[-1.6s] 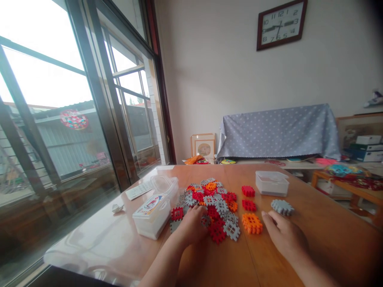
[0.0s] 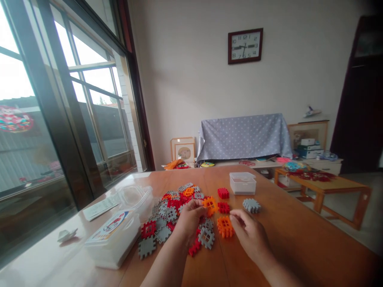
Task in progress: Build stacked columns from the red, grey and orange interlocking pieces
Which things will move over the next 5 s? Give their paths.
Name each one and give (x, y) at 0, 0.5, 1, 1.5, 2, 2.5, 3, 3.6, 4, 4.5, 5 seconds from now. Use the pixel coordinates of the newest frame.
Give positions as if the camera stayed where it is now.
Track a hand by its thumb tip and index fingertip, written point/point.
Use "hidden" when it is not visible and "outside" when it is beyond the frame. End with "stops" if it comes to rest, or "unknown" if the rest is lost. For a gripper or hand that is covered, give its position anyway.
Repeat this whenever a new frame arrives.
orange interlocking piece: (209, 206) (223, 210) (225, 218) (226, 222) (226, 222) (226, 222) (226, 222) hidden hidden hidden hidden
orange interlocking piece: (209, 211) (209, 211) (209, 211) (209, 211) (209, 211) (209, 211) (215, 213) (224, 217) (229, 211) (226, 212) (227, 218)
left hand: (209, 210)/(204, 207) (220, 213)/(215, 209) (218, 222)/(220, 213) (205, 214)/(208, 207) (198, 216)/(198, 208) (210, 214)/(214, 211) (210, 209)/(211, 209) (227, 210)/(222, 205) (227, 216)/(221, 210) (222, 212)/(219, 207) (223, 216)/(222, 214)
right hand: (234, 217)/(231, 216) (234, 216)/(231, 216) (235, 221)/(235, 225) (239, 222)/(238, 225) (239, 220)/(238, 226) (238, 217)/(237, 223) (236, 217)/(236, 223) (234, 216)/(231, 220) (241, 210)/(239, 215) (235, 214)/(234, 216) (235, 218)/(234, 222)

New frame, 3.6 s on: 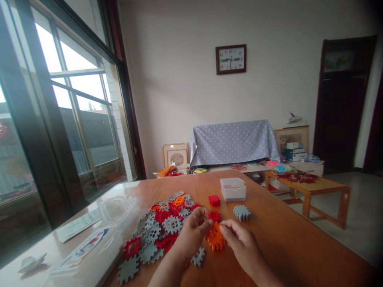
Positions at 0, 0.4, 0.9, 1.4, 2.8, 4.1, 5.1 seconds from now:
stack of orange pieces: (215, 242) (215, 242) (215, 242) (215, 242) (217, 236) stops
orange interlocking piece: (214, 229) (220, 221) (216, 222) (218, 230) stops
left hand: (215, 222)/(211, 215) (216, 228)/(211, 222) (211, 224)/(209, 218) (212, 228)/(212, 225) unknown
right hand: (223, 227)/(221, 232) (230, 221)/(228, 226) (224, 226)/(224, 227) (225, 229)/(225, 233) (227, 228)/(223, 225) (230, 231)/(231, 240) (244, 216)/(240, 220)

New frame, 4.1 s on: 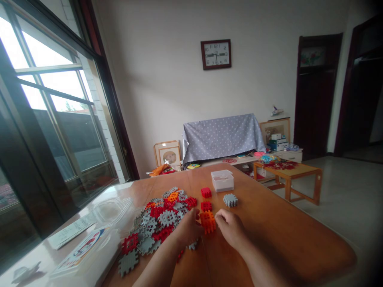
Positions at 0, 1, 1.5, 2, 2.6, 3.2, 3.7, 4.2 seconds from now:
stack of orange pieces: (207, 222) (209, 221) (234, 220) (237, 215) (237, 218) (232, 217) stops
orange interlocking piece: (207, 218) (209, 217) (234, 216) (236, 212) (237, 214) stops
left hand: (206, 232)/(202, 216) (207, 236)/(206, 214) (234, 234)/(230, 217) (239, 229)/(231, 214) (235, 227)/(231, 222) (182, 217)/(184, 209) (174, 231)/(169, 211) (161, 237)/(165, 224)
right hand: (218, 217)/(219, 224) (229, 203)/(226, 207) (255, 202)/(251, 203) (250, 206)/(243, 209) (252, 206)/(247, 209) unknown

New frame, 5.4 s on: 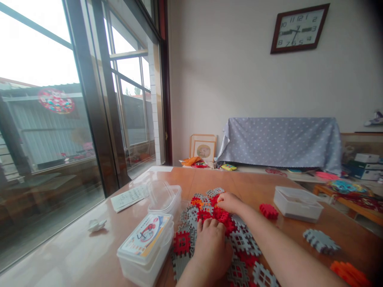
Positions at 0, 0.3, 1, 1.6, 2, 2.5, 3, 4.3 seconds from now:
orange interlocking piece: (223, 205) (223, 208) (267, 256) stops
red interlocking piece: (253, 218) (253, 218) (253, 218) (253, 218) (253, 218) (253, 221) (244, 221) (247, 240)
left hand: (228, 246)/(228, 237) (227, 244)/(227, 237) (228, 239)/(231, 234) (229, 239)/(233, 233) (233, 241)/(237, 235) (249, 253)/(247, 244) (248, 227)/(243, 228) (246, 226)/(239, 231)
right hand: (219, 206)/(221, 208) (224, 202)/(220, 203) (291, 210)/(282, 206) (270, 226)/(261, 214) (264, 228)/(257, 210) (256, 225)/(254, 213) (248, 233)/(245, 217) (257, 254)/(245, 223)

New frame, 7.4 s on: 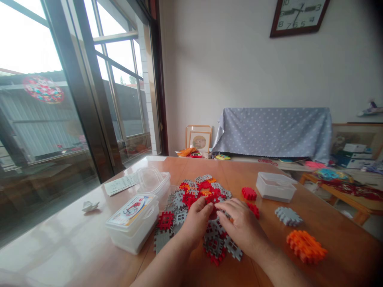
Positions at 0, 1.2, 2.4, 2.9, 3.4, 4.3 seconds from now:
red interlocking piece: (212, 206) (251, 202) (250, 206) (249, 206) stops
left hand: (217, 203)/(214, 207) (217, 202)/(214, 198) (241, 209)/(245, 197) (250, 213)/(247, 204) unknown
right hand: (221, 212)/(214, 208) (255, 206)/(253, 193) (263, 203)/(262, 190) (262, 204)/(260, 194) (261, 203)/(257, 198) (263, 197)/(260, 192)

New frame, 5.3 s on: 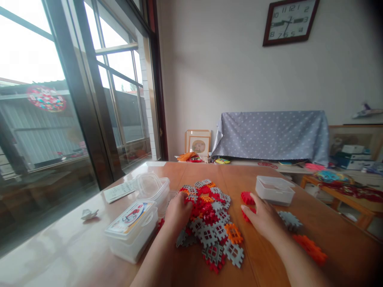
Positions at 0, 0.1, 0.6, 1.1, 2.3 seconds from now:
red interlocking piece: (190, 204) (192, 204) (194, 200) (217, 199) (221, 206)
left hand: (189, 203)/(189, 199) (193, 210)/(191, 202) (195, 200)/(196, 196) (214, 203)/(210, 197) (215, 206)/(212, 209)
right hand: (246, 206)/(249, 195) (245, 205)/(247, 196) (240, 204)/(240, 198) (228, 210)/(225, 197) (235, 206)/(232, 203)

